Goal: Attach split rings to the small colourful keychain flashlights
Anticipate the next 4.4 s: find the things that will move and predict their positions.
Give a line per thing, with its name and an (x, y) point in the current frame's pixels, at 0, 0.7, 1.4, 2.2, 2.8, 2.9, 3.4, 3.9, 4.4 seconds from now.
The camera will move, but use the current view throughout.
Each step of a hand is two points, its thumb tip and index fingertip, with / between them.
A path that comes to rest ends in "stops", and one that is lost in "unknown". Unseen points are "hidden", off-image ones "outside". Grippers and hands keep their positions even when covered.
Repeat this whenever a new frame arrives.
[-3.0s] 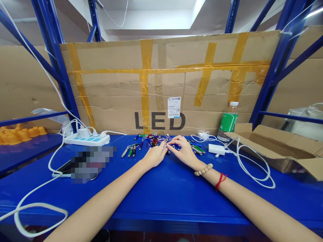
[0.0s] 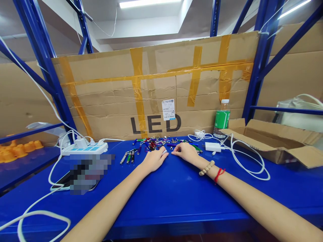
right hand: (173, 153)/(174, 153) (165, 149)/(164, 151) (171, 152)/(167, 153) (171, 153)/(169, 150) (169, 153)/(171, 154) (169, 153)/(170, 154) (167, 149)/(168, 152) (169, 146)/(167, 148) (172, 142)/(170, 148)

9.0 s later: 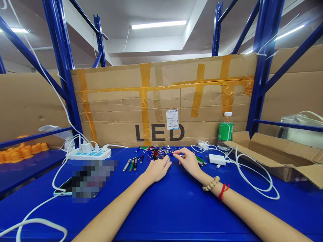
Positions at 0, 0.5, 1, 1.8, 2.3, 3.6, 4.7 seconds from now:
left hand: (171, 162)/(169, 164) (170, 162)/(169, 162) (170, 161)/(171, 158) (168, 159)/(172, 159) (170, 161)/(171, 165) (169, 159)/(173, 156) (169, 157)/(173, 154)
right hand: (174, 153)/(173, 154) (173, 152)/(172, 153) (171, 155)/(169, 156) (170, 159)/(168, 159) (171, 162)/(171, 163) (170, 157)/(173, 163) (171, 156)/(169, 154)

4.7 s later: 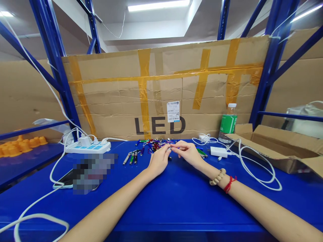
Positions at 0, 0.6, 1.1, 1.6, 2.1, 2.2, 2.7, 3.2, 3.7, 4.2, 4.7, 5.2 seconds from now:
small metal split ring with clasp: (171, 148) (171, 147) (172, 149) (173, 151) (172, 148) (171, 147) (172, 148) (175, 152) (177, 156) (174, 155) (173, 152) (173, 148)
left hand: (170, 150)/(174, 147) (171, 149)/(175, 147) (171, 151)/(175, 151) (173, 153)/(174, 157) (172, 151)/(176, 146) (171, 150)/(176, 147) (172, 151)/(175, 150) (174, 154)/(177, 156) (175, 158)/(175, 161) (174, 157)/(175, 158) (174, 155)/(174, 154) (171, 151)/(175, 149)
right hand: (172, 149)/(170, 147) (172, 148)/(171, 147) (172, 150)/(171, 150) (173, 152)/(172, 152) (172, 150)/(174, 153) (172, 149)/(174, 153) (174, 149)/(171, 148) (177, 153)/(174, 151) (178, 158)/(181, 157) (174, 155)/(177, 158) (173, 152)/(176, 157) (174, 149)/(176, 154)

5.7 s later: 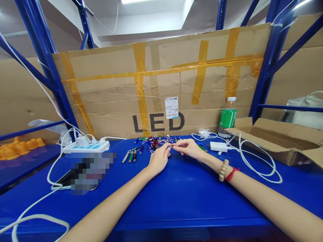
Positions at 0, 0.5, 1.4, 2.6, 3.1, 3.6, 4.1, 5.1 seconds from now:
small metal split ring with clasp: (172, 146) (172, 147) (174, 151) (173, 151) (172, 148) (167, 143) (159, 141) hidden
left hand: (169, 148)/(173, 147) (170, 148)/(174, 148) (172, 152)/(173, 155) (172, 152)/(172, 154) (171, 151)/(173, 150) (168, 145)/(167, 146) (162, 141)/(161, 141) (169, 146)/(169, 147)
right hand: (173, 148)/(171, 147) (173, 149)/(172, 148) (175, 153)/(175, 153) (174, 151)/(175, 153) (174, 148)/(171, 149) (173, 144)/(172, 148) (178, 146)/(176, 145) (181, 142)/(179, 142)

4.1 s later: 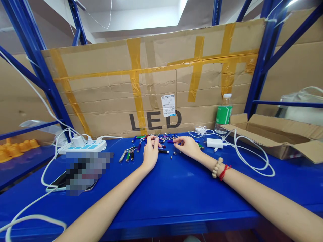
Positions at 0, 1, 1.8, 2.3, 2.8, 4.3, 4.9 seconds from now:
black keychain flashlight: (164, 152) (164, 152) (164, 152) (166, 152) (167, 150) (167, 146) (164, 146)
left hand: (159, 139)/(158, 139) (165, 144)/(165, 145) (169, 149)/(172, 144) (170, 151)/(172, 148) (168, 143)/(165, 146) (168, 149)/(172, 140) (169, 148)/(166, 145)
right hand: (175, 143)/(173, 143) (178, 140)/(176, 140) (175, 149)/(178, 149) (176, 149)/(177, 149) (176, 149)/(176, 149) (172, 142)/(170, 141) (167, 144)/(165, 143)

